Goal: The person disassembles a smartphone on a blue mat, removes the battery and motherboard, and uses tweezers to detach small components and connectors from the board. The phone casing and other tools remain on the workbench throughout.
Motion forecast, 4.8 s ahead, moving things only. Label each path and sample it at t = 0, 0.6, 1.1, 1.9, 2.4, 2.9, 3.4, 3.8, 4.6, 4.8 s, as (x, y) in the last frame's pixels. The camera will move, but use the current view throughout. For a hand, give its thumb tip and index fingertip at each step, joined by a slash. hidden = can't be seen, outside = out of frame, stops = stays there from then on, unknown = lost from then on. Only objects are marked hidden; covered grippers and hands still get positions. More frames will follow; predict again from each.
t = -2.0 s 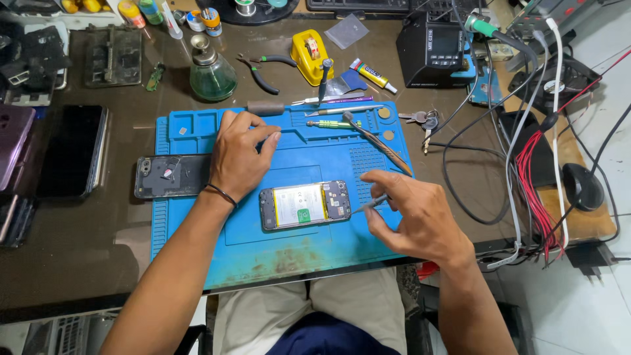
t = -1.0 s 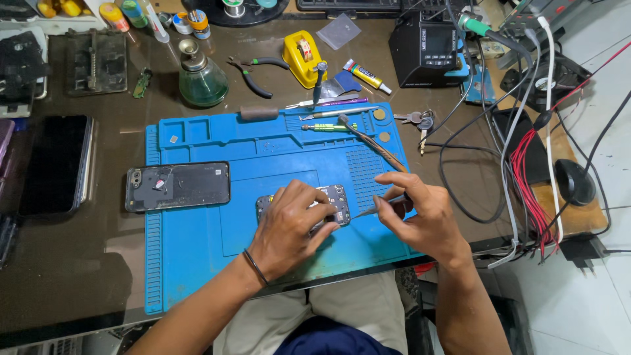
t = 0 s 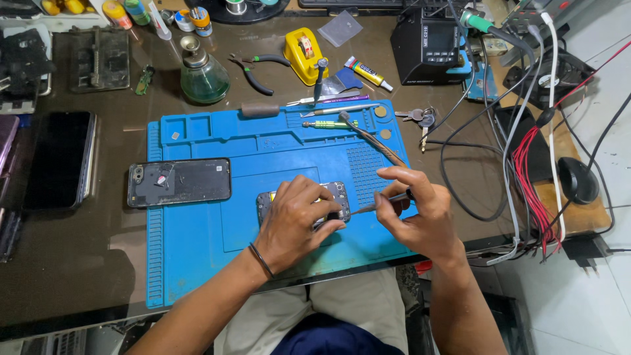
silver precision screwdriver: (384, 202) (388, 176) (385, 175) (383, 176) (371, 177) (366, 174) (368, 175) (371, 173) (385, 180) (391, 167)
left hand: (343, 222)/(337, 212) (297, 168)/(288, 178) (269, 148)/(267, 146) (274, 146)/(271, 142) (302, 199)/(298, 183) (310, 205)/(307, 188) (311, 205)/(307, 188) (312, 203)/(309, 187) (290, 155)/(277, 158) (287, 150)/(278, 152)
right hand: (374, 193)/(377, 175) (377, 167)/(379, 149) (374, 168)/(374, 149) (373, 168)/(373, 149) (359, 168)/(359, 154) (357, 178)/(350, 146) (365, 175)/(351, 145) (369, 166)/(361, 150) (387, 168)/(382, 152) (387, 163)/(385, 152)

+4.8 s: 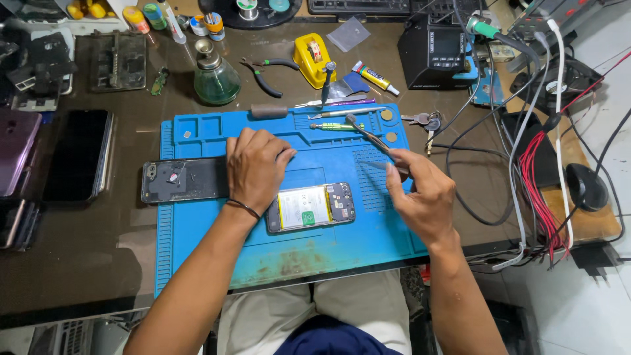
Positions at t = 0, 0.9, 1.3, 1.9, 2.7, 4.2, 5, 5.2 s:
silver precision screwdriver: (396, 168) (372, 185) stops
black plastic motherboard cover: (341, 202) (341, 202) (338, 201) (339, 196) (356, 215) (199, 177) stops
left hand: (294, 150)/(286, 152) (296, 166)/(297, 160) (306, 237)/(302, 191) (312, 236)/(305, 194) (309, 237)/(300, 191) (177, 174)/(183, 169) (307, 236)/(300, 193) (316, 234)/(300, 191)
right hand: (392, 163)/(390, 152) (360, 205)/(356, 194) (333, 218)/(348, 205) (342, 220)/(344, 210) (356, 214)/(357, 207) (376, 187)/(370, 188) (378, 200)/(380, 190) (355, 213)/(358, 219)

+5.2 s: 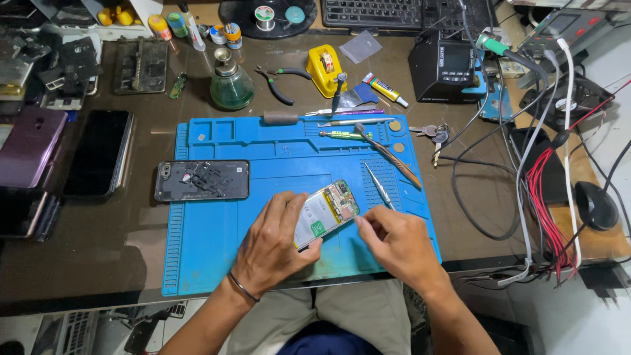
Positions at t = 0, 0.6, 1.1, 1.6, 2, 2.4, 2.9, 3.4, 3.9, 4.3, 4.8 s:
opened smartphone with exposed battery: (318, 214) (334, 201) (326, 208) (326, 210) (327, 213) stops
left hand: (320, 239)/(307, 196) (319, 205)/(317, 175) (318, 215)/(312, 201) (319, 216)/(313, 203) (322, 216)/(316, 205) (324, 219)/(318, 206) (322, 220)/(318, 205) (319, 220)/(319, 203) (322, 221)/(323, 202) stops
right hand: (359, 219)/(362, 225) (342, 208)/(334, 191) (346, 212)/(342, 190) (347, 214)/(344, 190) (346, 214)/(342, 190) (346, 215)/(342, 190) (346, 216)/(342, 189) stops

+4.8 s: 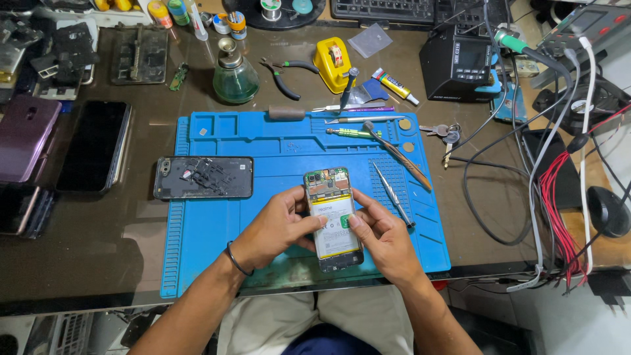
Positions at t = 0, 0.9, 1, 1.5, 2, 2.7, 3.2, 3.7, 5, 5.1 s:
opened smartphone with exposed battery: (333, 219) (332, 223) (332, 223) (333, 226) (336, 237) (334, 229) (332, 232) (334, 233) stops
left hand: (330, 220)/(331, 201) (329, 221)/(334, 198) (329, 222)/(333, 199) (329, 223)/(337, 201) (334, 231)/(342, 215) (330, 226)/(337, 206) (332, 221)/(324, 227) (333, 222)/(324, 230) (332, 230)/(345, 218) (333, 229)/(342, 223)
right hand: (351, 220)/(348, 189) (350, 202)/(348, 194) (351, 202)/(348, 197) (355, 206)/(346, 205) (356, 217)/(353, 215) (352, 210)/(340, 205) (347, 214)/(343, 209) (347, 211)/(343, 207) (350, 221)/(336, 207) (352, 226)/(337, 213)

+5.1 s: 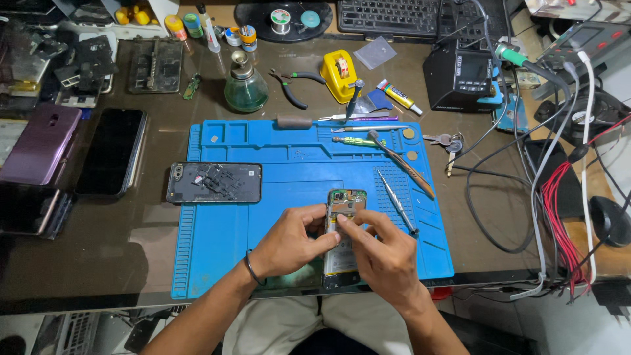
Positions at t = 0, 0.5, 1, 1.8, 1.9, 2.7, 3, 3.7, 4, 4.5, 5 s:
opened smartphone with exposed battery: (344, 239) (343, 238) (343, 238) (345, 240) (347, 241) (346, 240) (345, 241) (337, 232) (335, 216) (337, 230) (337, 230)
left hand: (339, 234)/(348, 229) (337, 232)/(349, 222) (339, 232)/(350, 222) (345, 232)/(341, 234) (344, 231)/(338, 234) (343, 228)/(332, 236) (343, 228)/(333, 238) (330, 227)/(336, 213) (329, 219)/(332, 194) (310, 264)/(305, 198) (309, 240)/(296, 189)
right hand: (357, 232)/(343, 219) (375, 222)/(371, 211) (366, 228)/(362, 213) (380, 206)/(376, 208) (375, 199)/(376, 203) (372, 201)/(367, 203) (367, 200)/(367, 204) (380, 229)/(378, 234) (323, 264)/(360, 201) (368, 250)/(337, 204) (401, 141)/(397, 133)

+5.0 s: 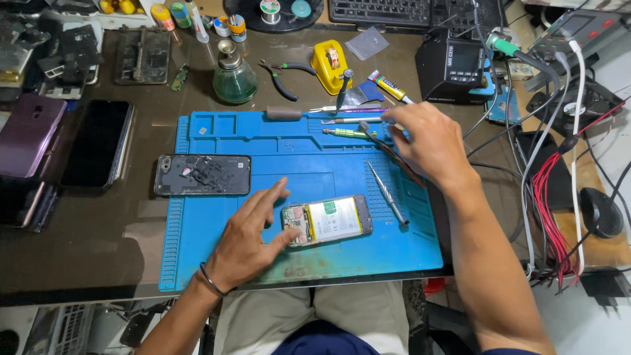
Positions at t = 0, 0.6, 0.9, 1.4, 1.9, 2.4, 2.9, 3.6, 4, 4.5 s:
silver metal tweezers: hidden (335, 107) (354, 104) (419, 103) (422, 195) (363, 229) (354, 223) (331, 231) (322, 232) (318, 233)
left hand: (297, 231)/(283, 179) (292, 234)/(284, 187) (304, 252)/(288, 187) (303, 248)/(290, 198) (298, 246)/(291, 205) (298, 245)/(288, 211) (298, 246)/(282, 211) (301, 251)/(282, 209) stops
right hand: (392, 132)/(387, 124) (343, 107)/(343, 106) (353, 107)/(357, 99) (421, 102)/(421, 98) (411, 205)/(398, 191) (351, 234)/(341, 221) (353, 235)/(349, 210) (338, 231)/(342, 226) (343, 240)/(338, 228) (338, 238)/(337, 238)

